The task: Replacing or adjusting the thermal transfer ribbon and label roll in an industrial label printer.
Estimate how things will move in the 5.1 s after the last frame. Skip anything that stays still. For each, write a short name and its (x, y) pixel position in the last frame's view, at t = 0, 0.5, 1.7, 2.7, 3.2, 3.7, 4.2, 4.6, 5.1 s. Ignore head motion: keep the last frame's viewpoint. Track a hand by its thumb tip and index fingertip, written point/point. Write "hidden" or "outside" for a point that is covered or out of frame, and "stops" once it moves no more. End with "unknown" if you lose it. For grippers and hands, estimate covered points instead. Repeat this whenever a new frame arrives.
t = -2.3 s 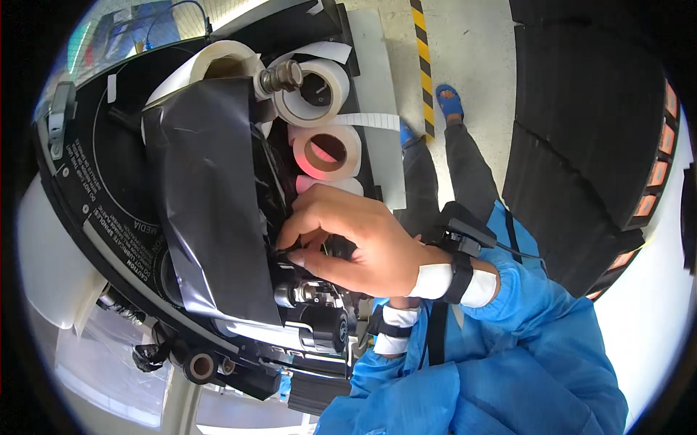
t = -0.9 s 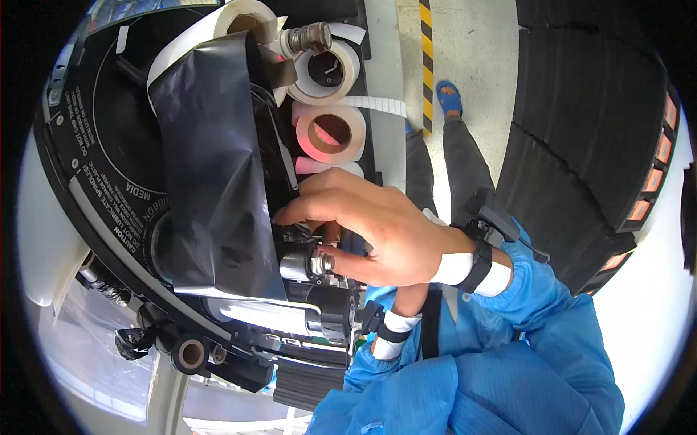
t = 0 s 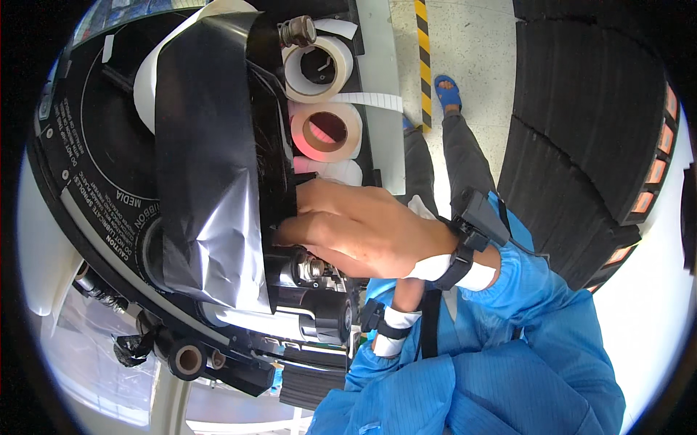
black thermal transfer ribbon: (212, 169) (215, 169) (230, 174) (240, 157) (251, 179) (256, 194) (261, 189) (252, 195) (257, 205)
right hand: (320, 245)/(281, 233) (316, 238)/(294, 220) (334, 227)/(310, 153) (334, 233)/(323, 184) (352, 253)/(353, 221) (343, 262)/(332, 226) (325, 247)/(340, 233) (317, 260)/(328, 244) (330, 279)/(331, 263)

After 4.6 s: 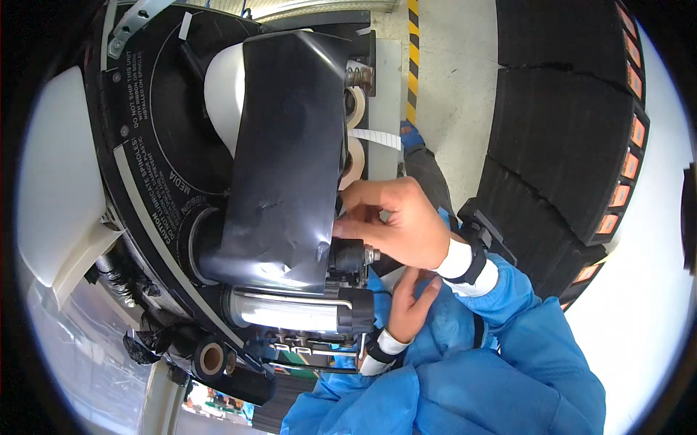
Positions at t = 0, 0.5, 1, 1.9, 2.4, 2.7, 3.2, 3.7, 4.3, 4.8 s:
black thermal transfer ribbon: (285, 169) (282, 182) (284, 186) (285, 184) (293, 185) (290, 180) (309, 153) (286, 174) (281, 158) (284, 169)
left hand: (439, 283)/(433, 256) (421, 285)/(420, 273) (421, 282)/(422, 272) (419, 282)/(417, 266) (424, 288)/(420, 272) (447, 367)/(458, 337) (315, 191)/(286, 115) (238, 177)/(240, 139) (262, 178)/(246, 165) (306, 184)/(280, 168)
right hand: (334, 232)/(343, 221) (339, 255)/(342, 239) (339, 258)/(351, 245) (338, 258)/(373, 246) (346, 257)/(353, 243) (351, 256)/(359, 241) (330, 247)/(340, 235) (329, 251)/(338, 238) (336, 231)/(341, 219) (342, 251)/(341, 232)

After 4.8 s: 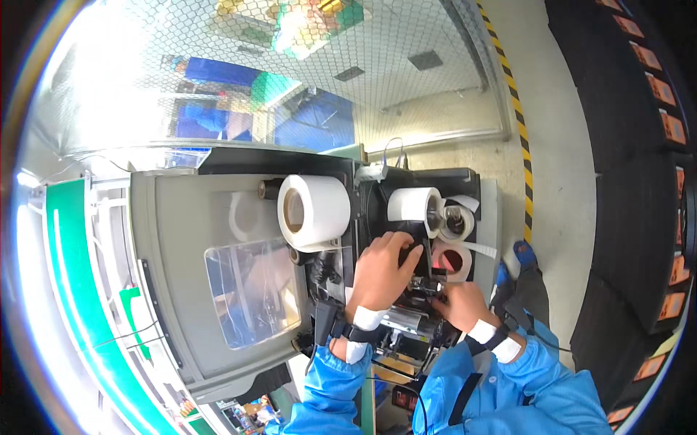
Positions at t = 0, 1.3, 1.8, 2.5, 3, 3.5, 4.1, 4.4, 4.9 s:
left hand: (417, 248)/(408, 240) (392, 247)/(389, 239) (393, 253)/(389, 245) stops
right hand: (434, 302)/(437, 292) (429, 296)/(428, 284) (425, 290)/(432, 285) (425, 303)/(432, 297) (430, 310)/(432, 298) (433, 310)/(430, 290) (431, 312)/(425, 293) (429, 306)/(426, 287) (435, 300)/(437, 288)

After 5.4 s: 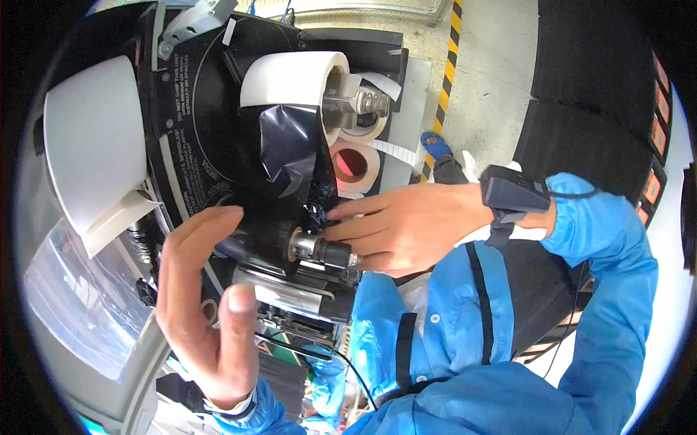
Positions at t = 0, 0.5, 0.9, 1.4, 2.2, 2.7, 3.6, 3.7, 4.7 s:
black thermal transfer ribbon: (283, 179) (281, 186) (283, 188) (284, 188) (281, 189) (282, 193) hidden hidden (279, 238)
left hand: (258, 280)/(228, 218) (273, 305)/(228, 247) (277, 312)/(233, 256) (279, 314)/(239, 260) (284, 342)/(248, 288) (346, 434)/(343, 412) (332, 281)/(318, 278) (330, 279)/(314, 277) (336, 264)/(330, 246)
right hand: (384, 269)/(369, 254) (361, 269)/(355, 251) (358, 265)/(333, 247) (344, 278)/(318, 253) (352, 274)/(323, 250) (349, 275)/(316, 253) (472, 112)/(421, 66) (475, 114)/(423, 65) (450, 98)/(401, 17)

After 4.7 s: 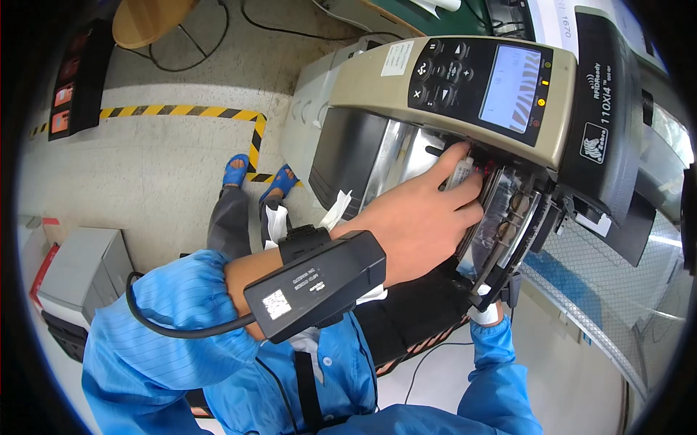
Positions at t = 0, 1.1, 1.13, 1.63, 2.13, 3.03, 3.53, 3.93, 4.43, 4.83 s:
black thermal transfer ribbon: (488, 174) (452, 182) (451, 183) (475, 190) (585, 381) (655, 304) (546, 270) (408, 224) (449, 237) (526, 237)
left hand: (440, 235)/(446, 218) (399, 191)/(423, 185) (392, 179)/(415, 172) (363, 160)/(385, 148) unknown
right hand: (475, 260)/(505, 236) (452, 279)/(464, 264) (453, 282)/(465, 268) (432, 334)/(471, 289) (570, 416)/(583, 381) (663, 321)/(665, 321) (540, 312)/(541, 306) (421, 268)/(419, 259) (470, 261)/(464, 242) (540, 248)/(534, 229)

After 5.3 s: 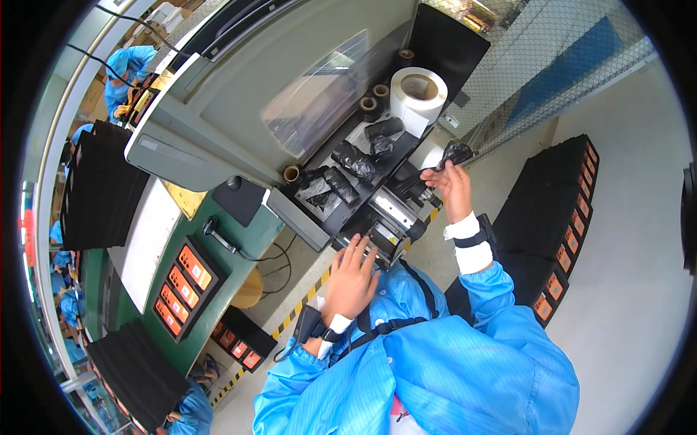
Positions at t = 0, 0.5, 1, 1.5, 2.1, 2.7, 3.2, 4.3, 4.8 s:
black thermal transfer ribbon: (414, 183) (415, 172) (410, 203) (409, 238) (402, 203) (398, 223) (396, 240) (388, 214) (395, 219)
left hand: (375, 273)/(375, 248) (391, 272)/(393, 250) (385, 217)/(385, 191) (367, 232)/(367, 228) (369, 233)/(370, 221) (383, 221)/(387, 211) (374, 240)/(374, 231) (380, 234)/(379, 217) (382, 242)/(384, 227)
right hand: (449, 159)/(436, 169) (460, 137)/(442, 145) (417, 210)/(399, 213) (447, 246)/(443, 253) (431, 197)/(418, 196) (388, 224)/(379, 226) (411, 247)/(407, 240) (390, 201)/(391, 201) (398, 229)/(398, 210)

